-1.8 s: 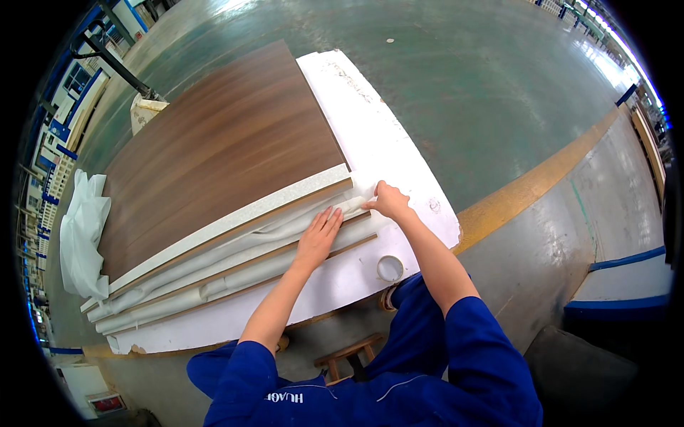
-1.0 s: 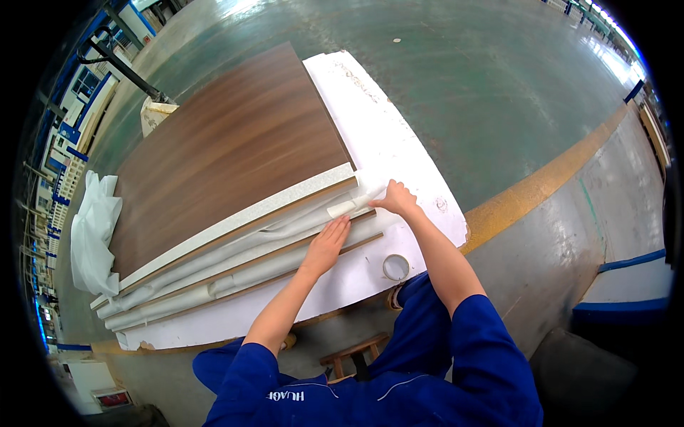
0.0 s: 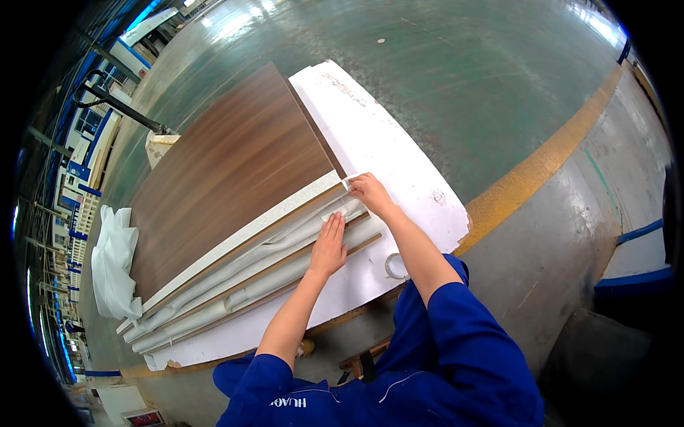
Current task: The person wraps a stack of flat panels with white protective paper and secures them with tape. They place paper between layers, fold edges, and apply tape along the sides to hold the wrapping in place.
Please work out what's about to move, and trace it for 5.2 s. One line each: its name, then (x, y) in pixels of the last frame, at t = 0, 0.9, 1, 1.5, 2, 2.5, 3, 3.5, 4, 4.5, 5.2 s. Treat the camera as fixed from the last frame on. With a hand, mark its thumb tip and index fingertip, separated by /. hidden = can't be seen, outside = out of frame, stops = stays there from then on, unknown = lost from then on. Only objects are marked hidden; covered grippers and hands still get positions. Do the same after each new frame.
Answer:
roll of masking tape: (397, 266) (397, 266) (397, 266) (343, 299) (335, 333) (335, 332) (334, 337) (351, 331) (345, 330) (355, 339) (345, 325)
left hand: (345, 246)/(343, 217) (307, 268)/(297, 247) (302, 290)/(298, 276) (327, 321)/(320, 310) (334, 325)/(328, 310) (330, 327)/(327, 322) (329, 321)/(327, 320) (329, 320)/(326, 321) (315, 311)/(309, 315) (312, 314)/(305, 311) (304, 314)/(296, 314)
right hand: (352, 194)/(351, 191) (389, 210)/(388, 204) (393, 253)/(395, 249) (355, 298)/(357, 292) (340, 337)/(343, 331) (339, 335)/(341, 329) (335, 337)/(341, 329) (351, 321)/(362, 314) (355, 324)/(352, 303) (354, 323)/(358, 318) (354, 321)/(355, 304)

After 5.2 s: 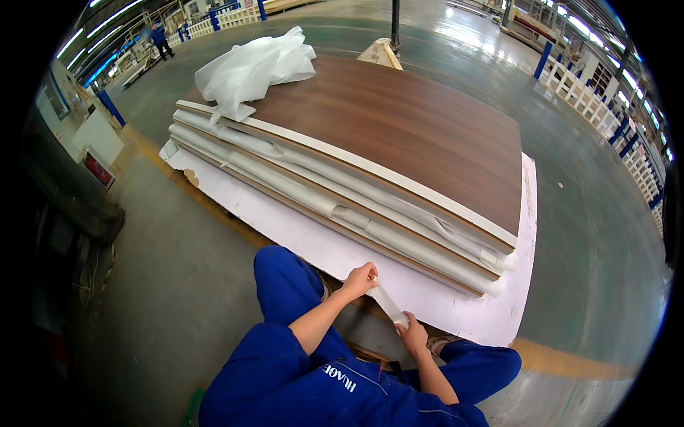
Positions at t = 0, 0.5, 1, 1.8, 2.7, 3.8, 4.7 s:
roll of masking tape: (402, 322) (425, 260) (437, 229) (429, 228) (432, 228) (431, 231) (425, 241)
left hand: (377, 283)/(373, 277) (333, 211)/(320, 212) (312, 177)/(305, 179) (317, 175)/(311, 176) (382, 232)/(398, 220) (400, 213)/(405, 209) (407, 216)/(408, 214)
right hand: (396, 324)/(408, 314) (415, 273)/(428, 272) (422, 238)/(434, 242) (418, 229)/(421, 234) (411, 226)/(417, 234) (411, 232)/(421, 229) (408, 217)/(413, 220)

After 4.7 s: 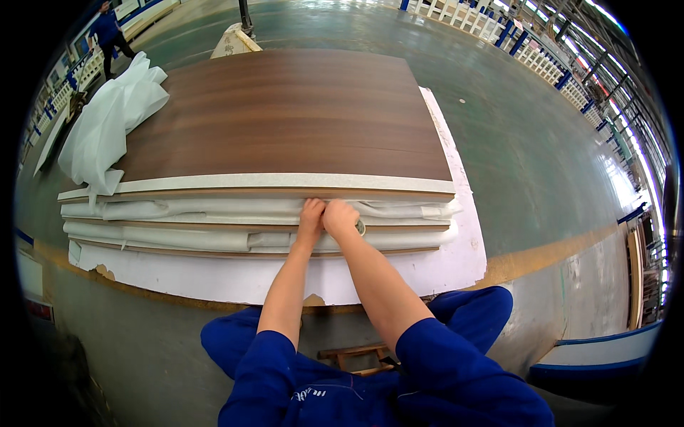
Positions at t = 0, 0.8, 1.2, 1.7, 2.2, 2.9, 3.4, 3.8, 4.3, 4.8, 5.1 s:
roll of masking tape: (357, 227) (377, 314) (379, 318) (378, 311) (371, 300) (393, 275) (398, 277) stops
left hand: (326, 212)/(326, 209) (343, 225)/(345, 216) (281, 222)/(280, 218) (374, 304)/(373, 293) (325, 283)/(321, 282) (334, 248)/(338, 252) (335, 237)/(336, 241) (335, 235)/(337, 239) (339, 247)/(337, 246) (349, 249)/(359, 243) (352, 252)/(362, 244)
right hand: (328, 211)/(334, 211) (372, 295)/(374, 295) (379, 307)/(380, 301) (377, 314)/(379, 294) (374, 310)/(376, 289) (387, 287)/(385, 274) (405, 234)/(398, 239) (406, 235)/(402, 238) (409, 242)/(405, 248) (418, 234)/(416, 242) (404, 240)/(400, 246)

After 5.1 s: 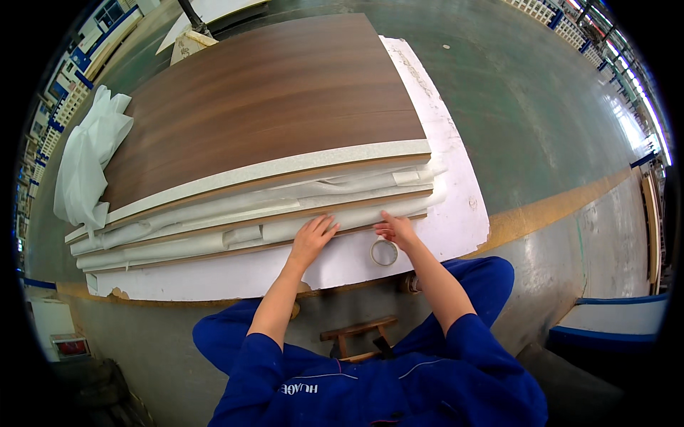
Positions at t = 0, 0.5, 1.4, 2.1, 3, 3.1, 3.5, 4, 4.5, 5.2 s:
roll of masking tape: (384, 252) (384, 252) (387, 251) (351, 284) (450, 212) (450, 212) (445, 207) (445, 203) stops
left hand: (326, 234)/(335, 224) (330, 232)/(338, 222) (332, 253)/(335, 249) (317, 260)/(314, 261) (271, 242)/(267, 243) (271, 241)/(267, 242) (270, 240)/(265, 240) (269, 235)/(263, 236) stops
right hand: (386, 211)/(384, 217) (376, 207)/(376, 209) (376, 263)/(379, 258) (361, 295)/(362, 284) (439, 225)/(450, 224) (436, 222)/(449, 223) (429, 213)/(444, 218) (428, 210)/(441, 215) stops

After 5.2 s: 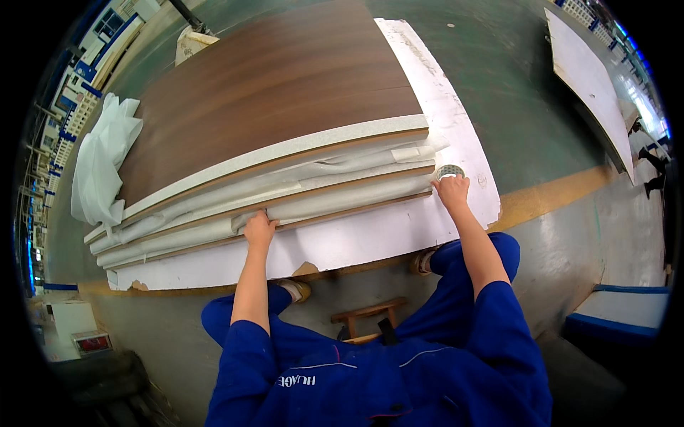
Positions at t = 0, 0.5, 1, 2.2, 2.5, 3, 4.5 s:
roll of masking tape: (450, 175) (449, 175) (448, 176) (451, 188) (405, 249) (384, 291) (389, 257)
folded white protective sheet: (351, 197) (351, 197) (351, 197) (351, 197) (351, 197) (351, 197) (405, 196)
left hand: (276, 224)/(267, 223) (319, 235)/(326, 224) (353, 226)/(369, 214) (354, 211)/(370, 195) (349, 214)/(366, 190) (321, 234)/(330, 230) (266, 240)/(282, 244)
right hand: (432, 183)/(445, 188) (431, 183)/(445, 188) (431, 184)/(445, 189) (432, 197)/(443, 200) (389, 270)/(401, 269) (378, 317)/(390, 307) (387, 205)/(387, 204)

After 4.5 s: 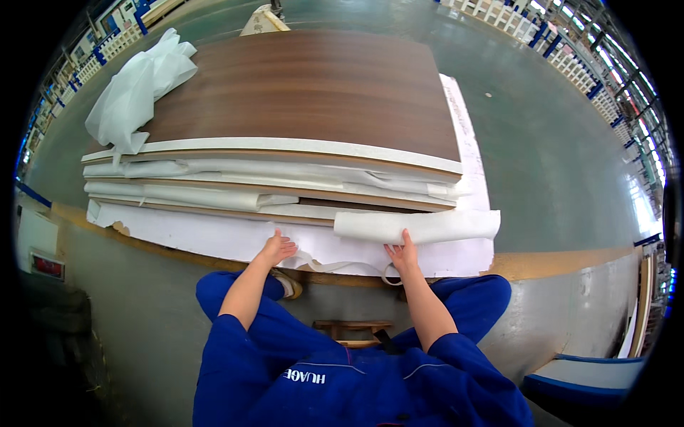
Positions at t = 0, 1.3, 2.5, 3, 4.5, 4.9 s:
folded white protective sheet: (417, 226) (444, 229) (408, 236) (379, 243) (369, 248) (356, 248)
left hand: (276, 226)/(288, 237) (354, 268)/(354, 253) (296, 254)/(310, 246) (352, 241)/(358, 232) (312, 243)/(315, 235) (289, 236)/(293, 230)
right hand: (403, 229)/(400, 229) (399, 259)/(391, 243) (430, 244)/(436, 227) (406, 258)/(405, 242) (428, 249)/(422, 241) (443, 250)/(434, 243)

